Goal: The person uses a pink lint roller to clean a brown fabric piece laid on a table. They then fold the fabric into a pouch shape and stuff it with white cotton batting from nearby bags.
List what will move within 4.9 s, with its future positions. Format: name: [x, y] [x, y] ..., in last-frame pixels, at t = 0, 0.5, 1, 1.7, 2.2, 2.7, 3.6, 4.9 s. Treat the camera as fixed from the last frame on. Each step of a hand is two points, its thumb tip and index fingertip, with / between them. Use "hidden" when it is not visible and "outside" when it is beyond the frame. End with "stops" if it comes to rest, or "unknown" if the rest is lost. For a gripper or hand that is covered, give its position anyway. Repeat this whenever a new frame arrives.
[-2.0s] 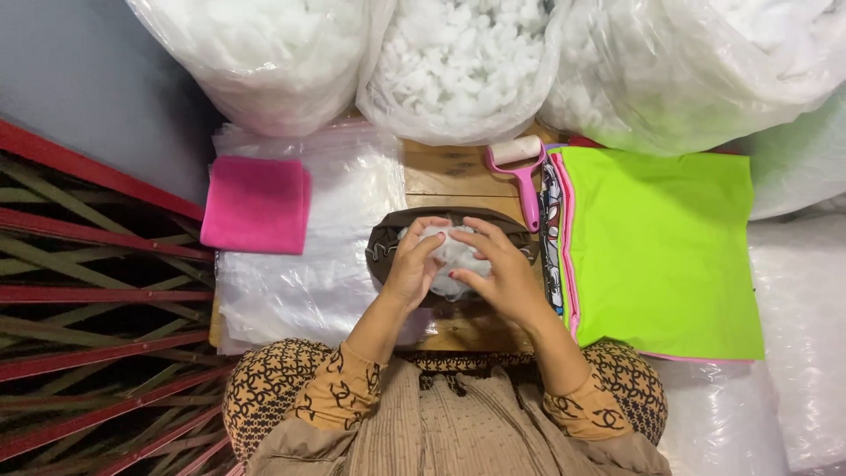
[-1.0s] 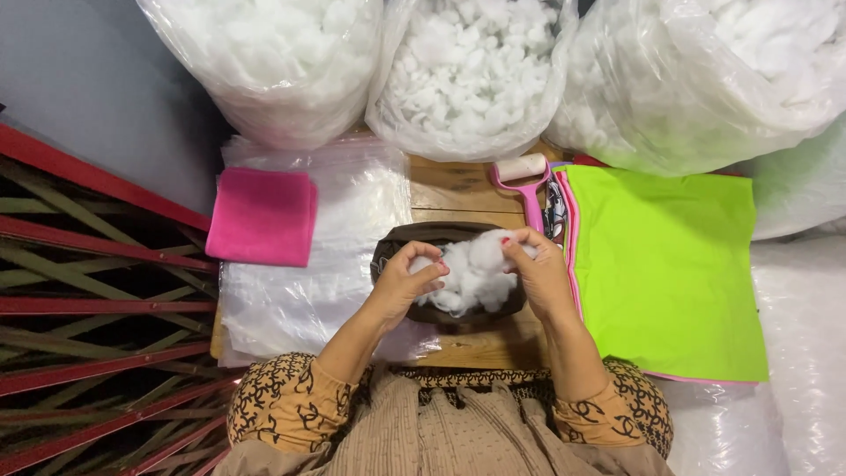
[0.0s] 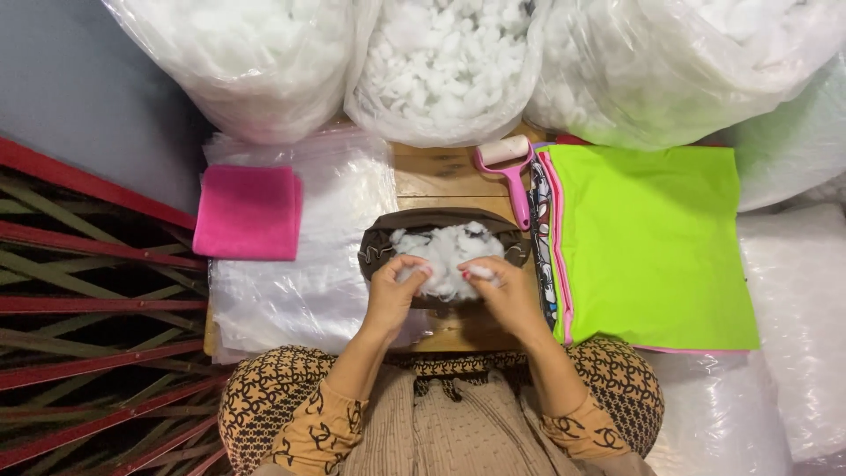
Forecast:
small tuft of white cotton batting: hidden hidden hidden hidden [459, 120] [447, 79] [452, 37] [446, 238]
left hand: [430, 274]/[428, 267] [429, 270]/[426, 248] [432, 210]/[428, 199] [425, 34]/[430, 33] [445, 123]/[444, 121] [440, 52]/[438, 58] [453, 59]/[453, 40] [433, 264]/[435, 226]
right hand: [465, 279]/[461, 270] [457, 279]/[460, 246] [470, 200]/[476, 178] [466, 38]/[464, 32] [477, 109]/[471, 103] [452, 68]/[453, 47] [470, 26]/[468, 14] [469, 255]/[460, 236]

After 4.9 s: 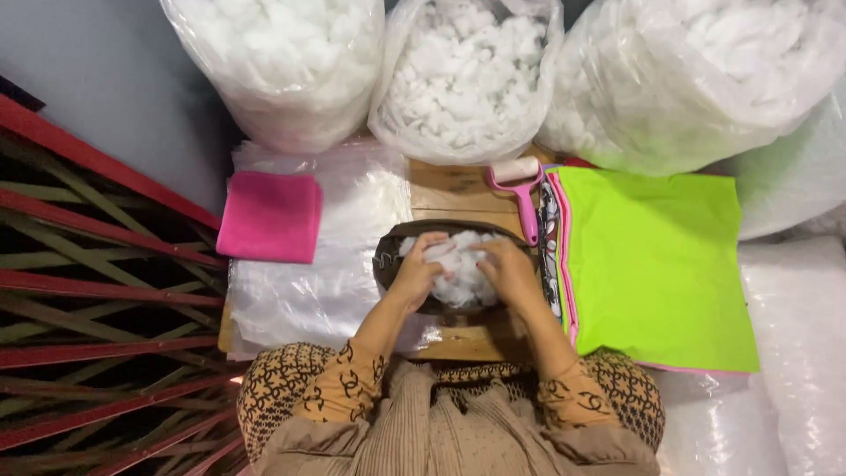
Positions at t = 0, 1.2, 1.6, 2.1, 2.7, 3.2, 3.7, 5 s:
large clump of white cotton batting: [459, 274] [455, 275] [453, 267] [455, 271] [459, 271] [477, 268] [469, 265] hidden
left hand: [444, 278]/[447, 242] [417, 275]/[428, 255] [432, 295]/[439, 267] [392, 261]/[385, 260] [395, 266]/[388, 271] [406, 273]/[394, 268] [393, 252]/[396, 254] [413, 261]/[414, 254]
right hand: [479, 272]/[471, 253] [478, 278]/[470, 254] [464, 297]/[449, 274] [507, 266]/[524, 244] [522, 252]/[526, 246] [533, 256]/[523, 256] [535, 255]/[531, 238] [452, 275]/[453, 281]

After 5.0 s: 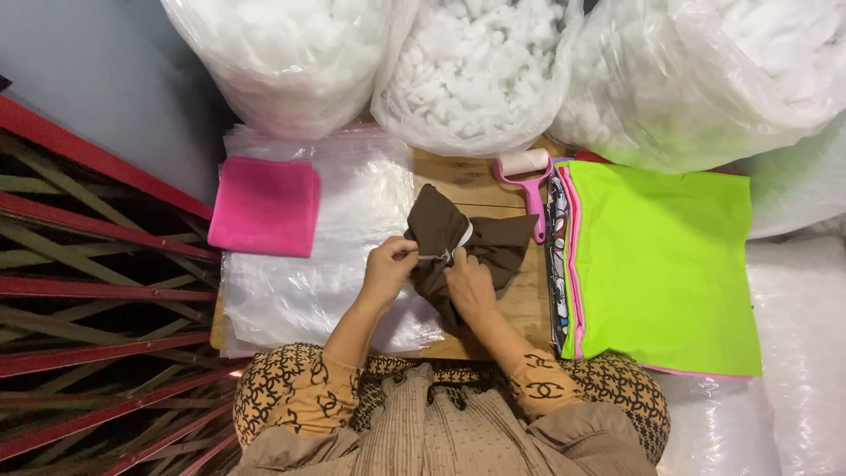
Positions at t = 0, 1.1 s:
left hand: [417, 253]/[418, 245] [363, 240]/[380, 214]
right hand: [456, 266]/[457, 273] [543, 236]/[534, 224]

